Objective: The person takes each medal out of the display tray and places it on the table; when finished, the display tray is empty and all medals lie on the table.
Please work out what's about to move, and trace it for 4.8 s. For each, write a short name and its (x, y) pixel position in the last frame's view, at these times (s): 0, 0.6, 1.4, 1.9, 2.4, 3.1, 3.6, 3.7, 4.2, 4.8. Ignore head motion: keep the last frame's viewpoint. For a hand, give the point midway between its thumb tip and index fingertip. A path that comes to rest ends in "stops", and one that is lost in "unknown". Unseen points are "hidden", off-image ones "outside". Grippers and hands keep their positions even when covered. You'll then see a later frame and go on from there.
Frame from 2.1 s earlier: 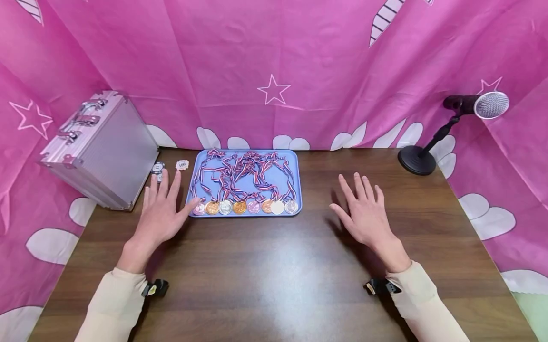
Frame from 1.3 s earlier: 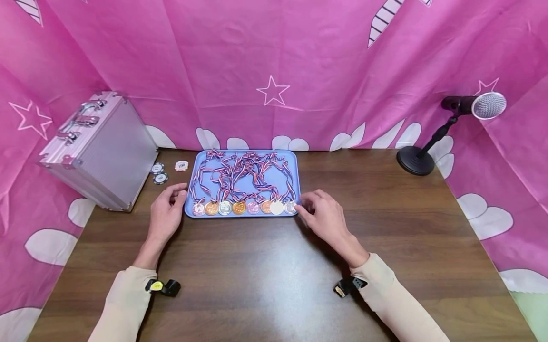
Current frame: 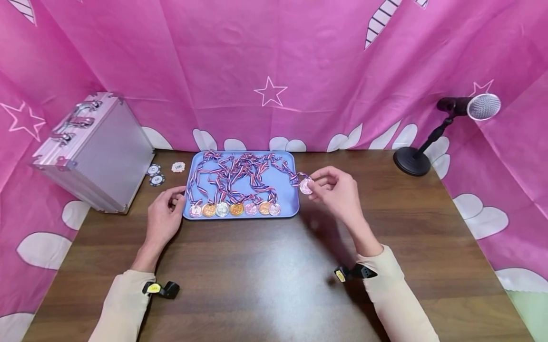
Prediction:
silver medal with striped ribbon: (306, 187) (335, 145) (315, 197) (310, 204) stops
right hand: (300, 181) (331, 141) (310, 194) (304, 203) (303, 202) (282, 209) (265, 206) (264, 205) (263, 207) (268, 199)

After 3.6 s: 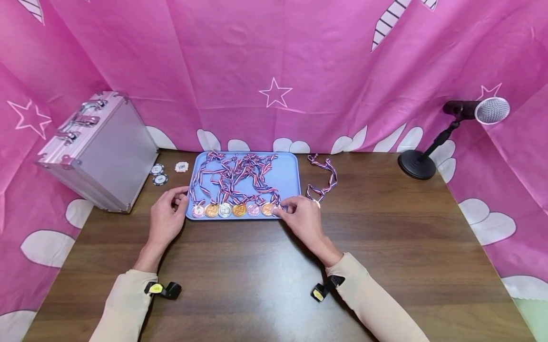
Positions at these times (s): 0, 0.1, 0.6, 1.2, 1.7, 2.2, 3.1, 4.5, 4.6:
silver medal with striped ribbon: (277, 210) (277, 209) (276, 209) (279, 207) (282, 163) (331, 135) (334, 178) (327, 208) (327, 208)
right hand: (268, 207) (267, 206) (266, 208) (270, 200) (277, 159) (323, 130) (326, 174) (316, 206) (312, 207)

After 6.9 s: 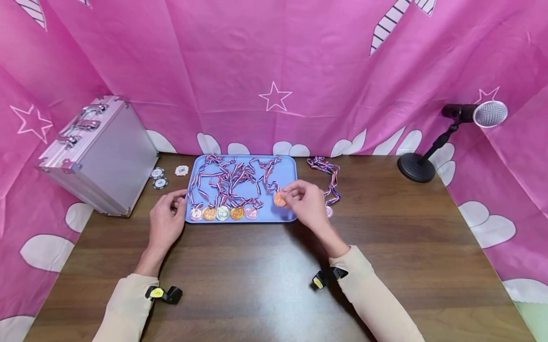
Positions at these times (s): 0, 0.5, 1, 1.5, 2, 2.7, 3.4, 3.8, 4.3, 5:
gold medal with striped ribbon: (280, 199) (311, 166) (352, 138) (342, 196) (341, 210) stops
silver medal with striped ribbon: (251, 214) (251, 214) (251, 214) (251, 214) (251, 214) (251, 214) (251, 214) (251, 214) (251, 214) (265, 209)
right hand: (274, 194) (307, 161) (345, 137) (336, 191) (334, 205) (330, 208) (325, 206) (288, 209) (250, 212) (258, 206)

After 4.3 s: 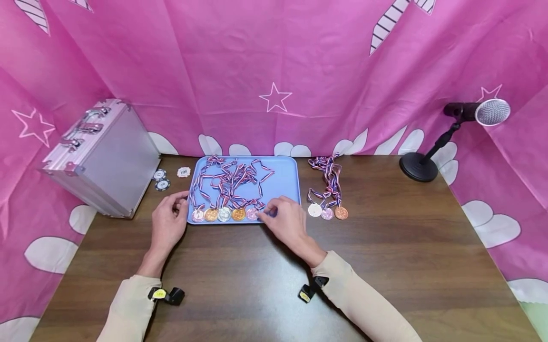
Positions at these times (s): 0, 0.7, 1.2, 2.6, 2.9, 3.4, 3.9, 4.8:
silver medal with striped ribbon: (253, 215) (266, 210) (269, 210) (294, 171) (304, 167) (360, 124) (361, 180) (353, 212)
right hand: (252, 213) (259, 207) (258, 209) (289, 165) (301, 161) (353, 122) (354, 177) (345, 209)

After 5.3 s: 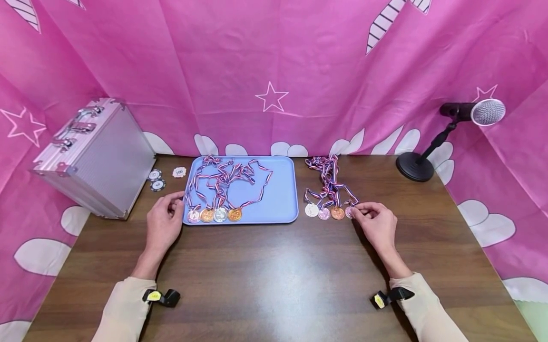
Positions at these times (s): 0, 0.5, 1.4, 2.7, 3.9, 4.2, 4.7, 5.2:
gold medal with striped ribbon: (235, 215) (235, 215) (235, 215) (268, 215) (282, 185) (285, 181) (309, 171) (373, 122)
right hand: (343, 208) (334, 210) (249, 218) (261, 209) (276, 181) (280, 178) (305, 167) (367, 119)

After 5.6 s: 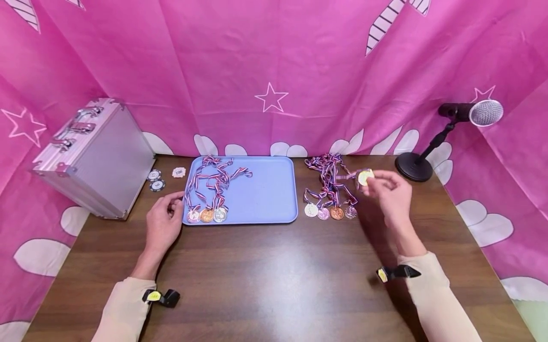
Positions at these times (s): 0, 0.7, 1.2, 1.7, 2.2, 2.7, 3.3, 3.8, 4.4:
gold medal with striped ribbon: (366, 178) (364, 213) stops
silver medal with striped ribbon: (219, 215) (219, 215) (219, 215) (219, 215) (219, 215) (219, 215) (219, 215) (224, 213) (249, 203)
right hand: (358, 176) (357, 209) (358, 208) (334, 210) (279, 220) (236, 218) (213, 213) (217, 209) (242, 199)

